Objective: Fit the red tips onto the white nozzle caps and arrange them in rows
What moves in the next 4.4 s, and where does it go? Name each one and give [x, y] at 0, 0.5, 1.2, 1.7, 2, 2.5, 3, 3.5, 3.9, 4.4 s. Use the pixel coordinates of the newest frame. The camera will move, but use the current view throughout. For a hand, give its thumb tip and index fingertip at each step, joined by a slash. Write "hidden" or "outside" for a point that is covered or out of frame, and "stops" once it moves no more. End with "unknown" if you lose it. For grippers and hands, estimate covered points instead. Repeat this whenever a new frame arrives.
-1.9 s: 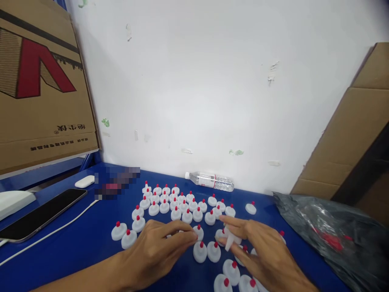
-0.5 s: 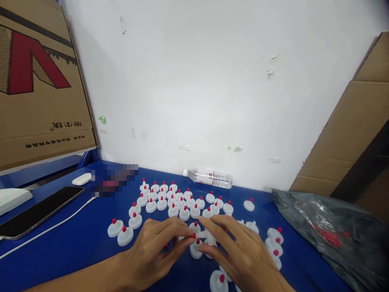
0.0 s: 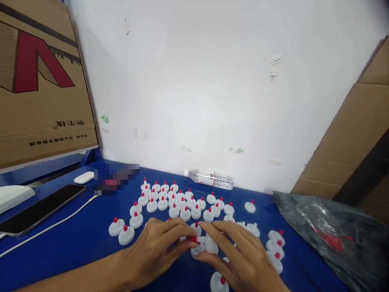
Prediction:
white nozzle cap: [209, 244] [206, 254] [205, 256] [252, 202] [252, 206] [244, 218] stops
white nozzle cap: [253, 230] [253, 230] [253, 230] [253, 230] [253, 230] [253, 230] [252, 230] [245, 205] [217, 228] [208, 244]
small red tip: [193, 239] [191, 251] [226, 217] [245, 199] [250, 199] [248, 205] [247, 212] stops
small red tip: hidden hidden hidden hidden hidden hidden [176, 250] [176, 250] [183, 245] [194, 238]
left hand: [193, 241]/[196, 235] [190, 250]/[189, 263] [189, 252]/[189, 265] [171, 245]/[165, 246] [172, 248]/[166, 248] [171, 252]/[169, 250] [173, 254]/[170, 254] [185, 235]/[188, 236] [185, 234]/[193, 233] [189, 239]/[197, 233]
right hand: [205, 252]/[204, 225] [198, 269]/[199, 240] [192, 273]/[195, 241] [249, 203]/[248, 198] [251, 201]/[252, 203] [249, 207]/[249, 209] [257, 234]/[251, 226] [246, 209]/[243, 199] [222, 234]/[215, 216] [208, 250]/[204, 233]

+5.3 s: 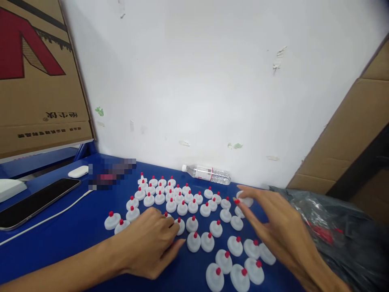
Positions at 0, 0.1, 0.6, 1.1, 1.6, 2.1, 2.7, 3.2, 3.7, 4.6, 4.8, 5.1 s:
white nozzle cap: [245, 200] [250, 199] [247, 222] [250, 227] stops
white nozzle cap: [236, 223] [236, 223] [236, 223] [236, 223] [238, 209] [208, 237] [208, 241] [205, 245] [228, 213] [238, 224] stops
small red tip: [237, 202] [243, 198] [252, 217] [252, 218] [252, 219] stops
small red tip: hidden hidden hidden hidden hidden hidden [194, 239] [190, 245] [219, 213] hidden hidden hidden
left hand: [179, 239]/[170, 245] [178, 243]/[170, 247] [186, 241]/[182, 246] [188, 238]/[192, 235] [186, 236]/[195, 234] [185, 239]/[197, 237] [187, 238]/[196, 238] [187, 245]/[193, 255] [177, 214]/[175, 224] [143, 224]/[150, 234] [143, 225]/[152, 231] [139, 222]/[149, 231]
right hand: [244, 204]/[239, 198] [248, 200]/[247, 197] [251, 217]/[253, 221] [254, 216]/[253, 219] [241, 207]/[239, 210] [209, 241]/[204, 230] [200, 253]/[203, 242] [208, 253]/[198, 258] [231, 218]/[223, 210] [240, 216]/[240, 223] [233, 214]/[229, 211] [224, 223]/[219, 214]

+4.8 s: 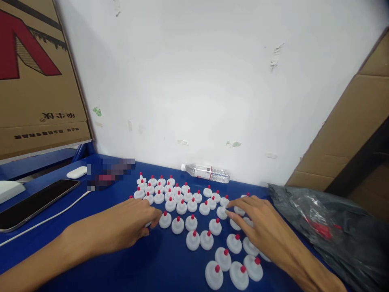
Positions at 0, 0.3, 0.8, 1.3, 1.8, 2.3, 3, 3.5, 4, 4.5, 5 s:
white nozzle cap: [222, 213] [222, 213] [226, 217] [205, 233] [201, 241] [199, 241] [225, 208] [219, 216] [219, 216] [219, 216] hidden
small red tip: hidden [146, 228] [174, 216] [180, 225] [186, 235] [200, 226] [219, 214] [220, 212] [221, 210] [221, 210] hidden
left hand: [141, 224]/[151, 231] [138, 222]/[148, 231] [170, 220]/[173, 225] [186, 231]/[195, 228] [189, 240]/[188, 236] [188, 235]/[182, 256] [183, 240]/[191, 246] [181, 243]/[190, 249] [177, 214]/[190, 199] [132, 189]/[137, 177] [159, 177]/[161, 168]
right hand: [231, 212]/[228, 209] [223, 221]/[217, 212] [222, 221]/[216, 211] [208, 239]/[199, 222] [201, 252]/[195, 239] [201, 251]/[193, 239] [226, 216]/[218, 212] [225, 207]/[224, 207] [280, 180]/[260, 190] [249, 186]/[233, 190] [221, 178]/[211, 182]

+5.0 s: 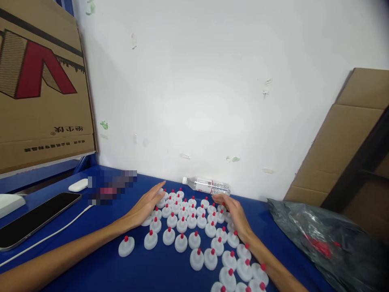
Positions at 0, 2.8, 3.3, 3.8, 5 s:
left hand: [164, 191]/[165, 182] [168, 190]/[176, 190] stops

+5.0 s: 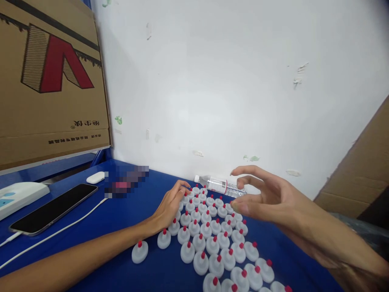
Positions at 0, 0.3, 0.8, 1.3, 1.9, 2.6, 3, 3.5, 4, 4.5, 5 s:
left hand: [183, 187]/[189, 188] [183, 187]/[190, 189] [183, 187]/[190, 190] [183, 188]/[190, 189] [184, 187]/[190, 189] [198, 194]/[202, 204] [205, 212]/[204, 228] [195, 195]/[187, 214] [198, 195]/[194, 209] [202, 206]/[208, 209] [189, 202]/[198, 204]
right hand: [237, 203]/[230, 175] [234, 205]/[234, 170] [233, 205]/[239, 175] [233, 204]/[242, 182] [235, 202]/[242, 182] [218, 204]/[229, 192] [208, 211]/[214, 205] [210, 203]/[218, 202] [225, 185]/[227, 193] [220, 189]/[221, 199] [221, 189]/[221, 195]

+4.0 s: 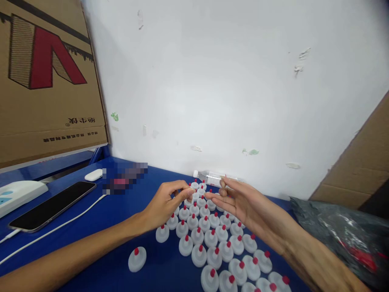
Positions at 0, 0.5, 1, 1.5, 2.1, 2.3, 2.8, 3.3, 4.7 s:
left hand: [193, 189]/[190, 203] [197, 200]/[204, 203] [185, 196]/[194, 198] [186, 193]/[184, 205] [193, 200]/[198, 201] [188, 197]/[189, 201] [186, 194]/[183, 205] [192, 203]/[198, 203] [188, 188]/[181, 202]
right hand: [221, 178]/[223, 187] [215, 182]/[216, 192] [216, 182]/[216, 189] [219, 181]/[221, 190] [217, 183]/[216, 195] [217, 182]/[215, 194] [218, 183]/[216, 194] [217, 186]/[215, 195] [221, 183]/[221, 191]

